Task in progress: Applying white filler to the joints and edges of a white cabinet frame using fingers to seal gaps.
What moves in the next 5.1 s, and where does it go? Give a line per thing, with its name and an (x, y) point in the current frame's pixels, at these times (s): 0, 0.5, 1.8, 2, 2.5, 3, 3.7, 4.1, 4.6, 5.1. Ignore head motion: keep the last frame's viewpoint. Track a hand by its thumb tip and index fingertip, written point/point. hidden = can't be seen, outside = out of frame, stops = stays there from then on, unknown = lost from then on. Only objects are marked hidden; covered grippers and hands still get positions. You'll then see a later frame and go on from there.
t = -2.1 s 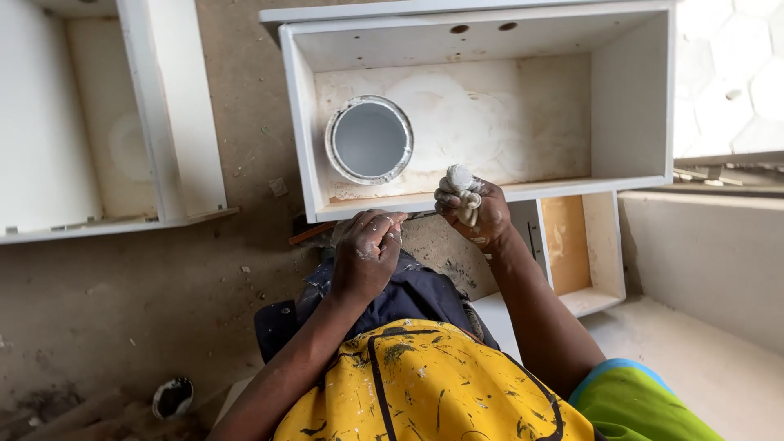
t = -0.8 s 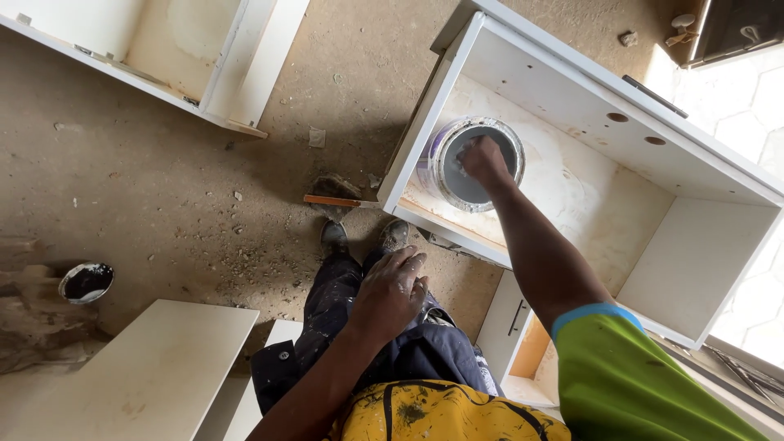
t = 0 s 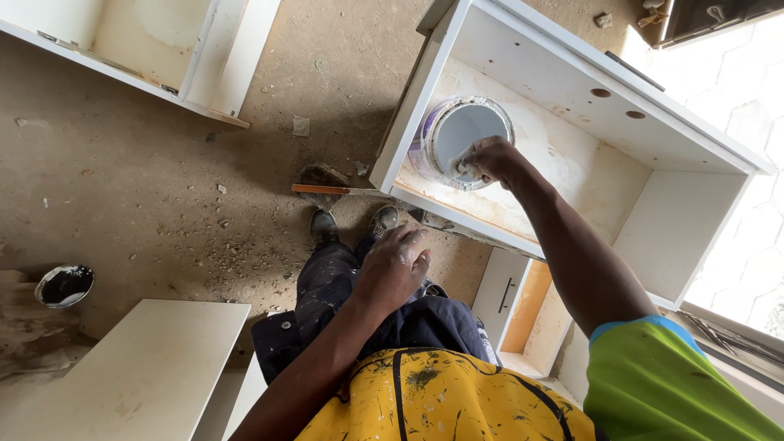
paint-soaked white rag wad: (468, 169) (471, 164) (503, 203) (530, 233) (524, 265) (533, 265) (570, 272) (554, 253) (533, 231) (445, 199)
left hand: (427, 253)/(428, 233) (424, 255)/(426, 233) (459, 258)/(457, 242) (460, 259)/(463, 242) (437, 253)/(441, 239) (430, 255)/(435, 243) (412, 191)/(418, 193) (407, 164)/(414, 162) (396, 167)/(402, 166) (414, 181)/(424, 177)
right hand: (466, 163)/(463, 163) (470, 152)/(473, 161) (507, 188)/(497, 198) (541, 232)/(536, 228) (530, 263)/(529, 259) (537, 262)/(535, 261) (567, 266)/(570, 264) (365, 202)/(375, 186) (535, 233)/(537, 239) (431, 213)/(431, 211)

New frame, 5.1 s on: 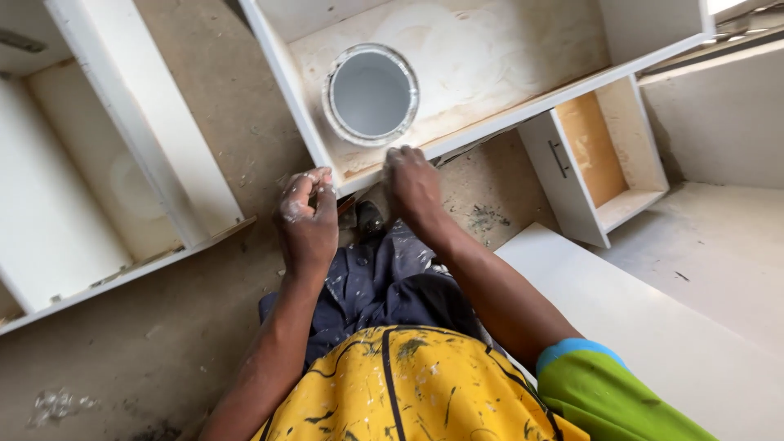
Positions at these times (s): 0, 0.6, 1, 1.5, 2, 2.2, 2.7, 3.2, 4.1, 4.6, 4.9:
paint-soaked white rag wad: (392, 154) (516, 119) (451, 140) (572, 75) (515, 119) (544, 96) (503, 31) (472, 39) (494, 42) (483, 68) (525, 79)
open paint can with purple label: (370, 96) (370, 96) (370, 96) (370, 96) (396, 92) (443, 65) (487, 31) stops
left hand: (323, 183)/(328, 172) (351, 170)/(357, 172) (371, 151)/(380, 149) (366, 92)/(328, 86) (363, 62)/(356, 101) (418, 42)/(410, 82) (485, 85)/(459, 79) (509, 126)/(480, 109) (516, 110)/(488, 95) (519, 109)/(498, 93) (511, 127)/(496, 112)
right hand: (390, 176)/(392, 173) (513, 114)/(507, 114) (447, 154)/(446, 152) (566, 73)/(571, 70) (517, 117)/(516, 117) (543, 102)/(547, 88) (501, 38)/(494, 34) (474, 39)/(470, 31) (486, 38)/(483, 49) (476, 57)/(478, 63) (528, 59)/(523, 72)

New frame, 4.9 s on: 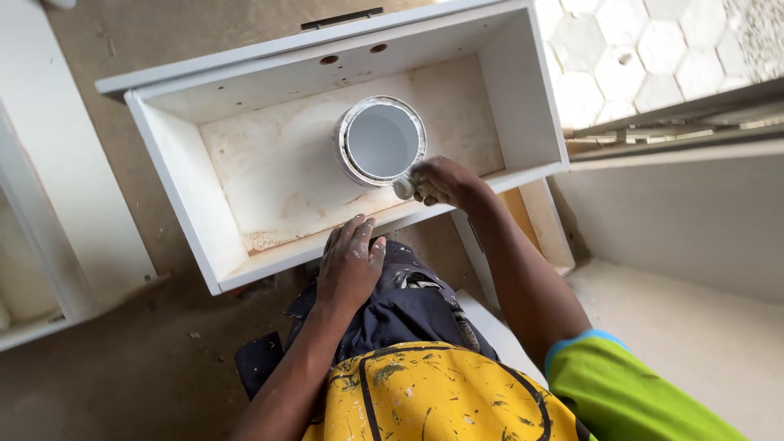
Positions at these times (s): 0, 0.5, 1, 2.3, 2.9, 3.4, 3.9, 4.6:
paint-soaked white rag wad: (408, 189) (438, 225) (438, 226) (459, 218) (481, 198) (506, 193) (365, 239) (439, 210)
left hand: (380, 240)/(371, 222) (377, 253)/(374, 236) (365, 250)/(363, 235) (354, 253)/(354, 240) (333, 243)/(342, 233) (307, 225)/(316, 217) (326, 215)/(333, 207) (401, 208)/(406, 203)
right hand: (409, 173)/(408, 182) (445, 227)/(436, 217) (436, 218)/(431, 212) (463, 216)/(466, 213) (476, 192)/(476, 196) (502, 194)/(507, 190) (355, 252)/(356, 246) (435, 215)/(436, 209)

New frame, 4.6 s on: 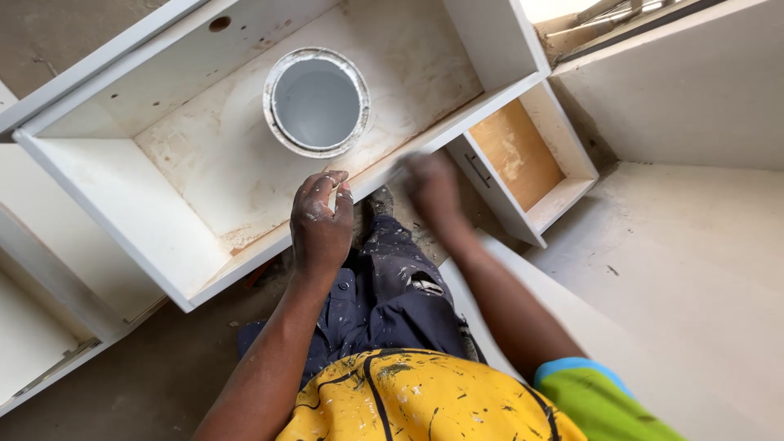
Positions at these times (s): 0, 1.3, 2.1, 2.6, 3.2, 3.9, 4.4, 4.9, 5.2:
paint-soaked white rag wad: (407, 165) (478, 123) (309, 99) (319, 102) (330, 108) (328, 117) (320, 118) (359, 189) (440, 214)
left hand: (340, 186)/(346, 178) (296, 195)/(303, 182) (286, 220)/(276, 201) (279, 215)/(268, 202) (266, 227)/(257, 214) (292, 244)/(289, 230) (261, 249)/(261, 233) (305, 286)/(304, 271) (310, 283)/(312, 262)
right hand: (403, 173)/(403, 165) (473, 119)/(470, 114) (314, 108)/(311, 102) (321, 98)/(321, 94) (330, 96)/(333, 103) (317, 114)/(323, 118) (308, 108)/(320, 105) (355, 169)/(362, 188) (445, 202)/(439, 213)

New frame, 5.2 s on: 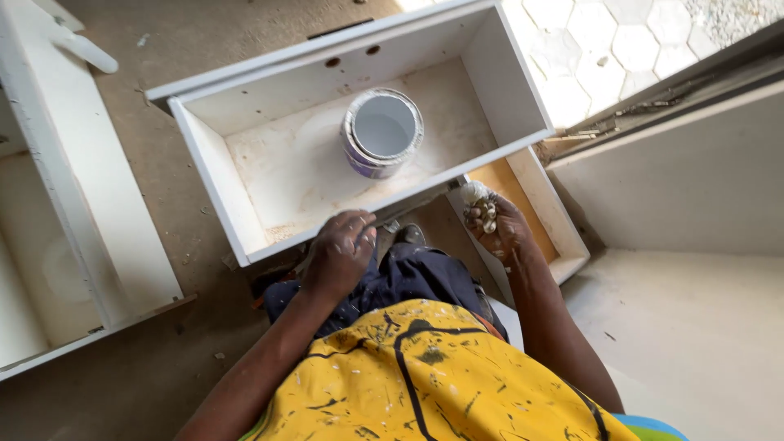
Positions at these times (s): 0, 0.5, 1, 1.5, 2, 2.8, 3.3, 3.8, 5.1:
paint-soaked white rag wad: (478, 200) (548, 169) (561, 134) (549, 138) (535, 140) (510, 148) (451, 174) (580, 133) (407, 130)
left hand: (372, 230)/(374, 217) (453, 184)/(453, 176) (488, 195)/(481, 186) (481, 194)/(475, 187) (475, 192)/(472, 184) (446, 195)/(446, 188) (443, 203)/(444, 198) (502, 183)/(501, 178) (428, 203)/(413, 187)
right hand: (483, 190)/(477, 199) (552, 165)/(543, 162) (563, 133)/(560, 132) (545, 136)/(548, 132) (531, 145)/(528, 142) (502, 151)/(504, 149) (450, 179)/(449, 182) (576, 134)/(578, 130) (412, 131)/(403, 127)

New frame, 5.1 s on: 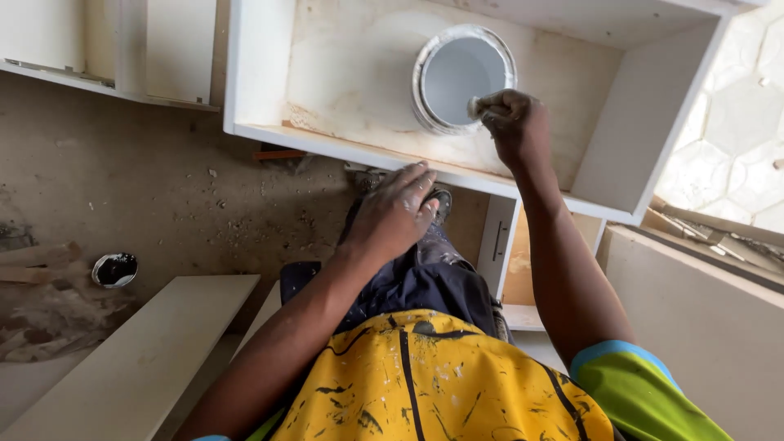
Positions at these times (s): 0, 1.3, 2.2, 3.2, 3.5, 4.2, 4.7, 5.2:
paint-soaked white rag wad: (481, 109) (471, 96) (447, 109) (668, 210) (646, 186) (662, 142) (656, 235) (675, 122)
left hand: (434, 206)/(435, 176) (341, 146)/(344, 117) (352, 142)/(357, 120) (620, 240)/(621, 211) (610, 241)/(607, 213) (609, 236)/(602, 212) (599, 258)/(601, 232) (608, 224)/(603, 201)
right hand: (486, 114)/(480, 102) (480, 83)/(477, 88) (447, 102)/(447, 105) (663, 215)/(663, 204) (643, 193)/(637, 185) (662, 146)/(658, 148) (649, 239)/(656, 226) (676, 127)/(669, 122)

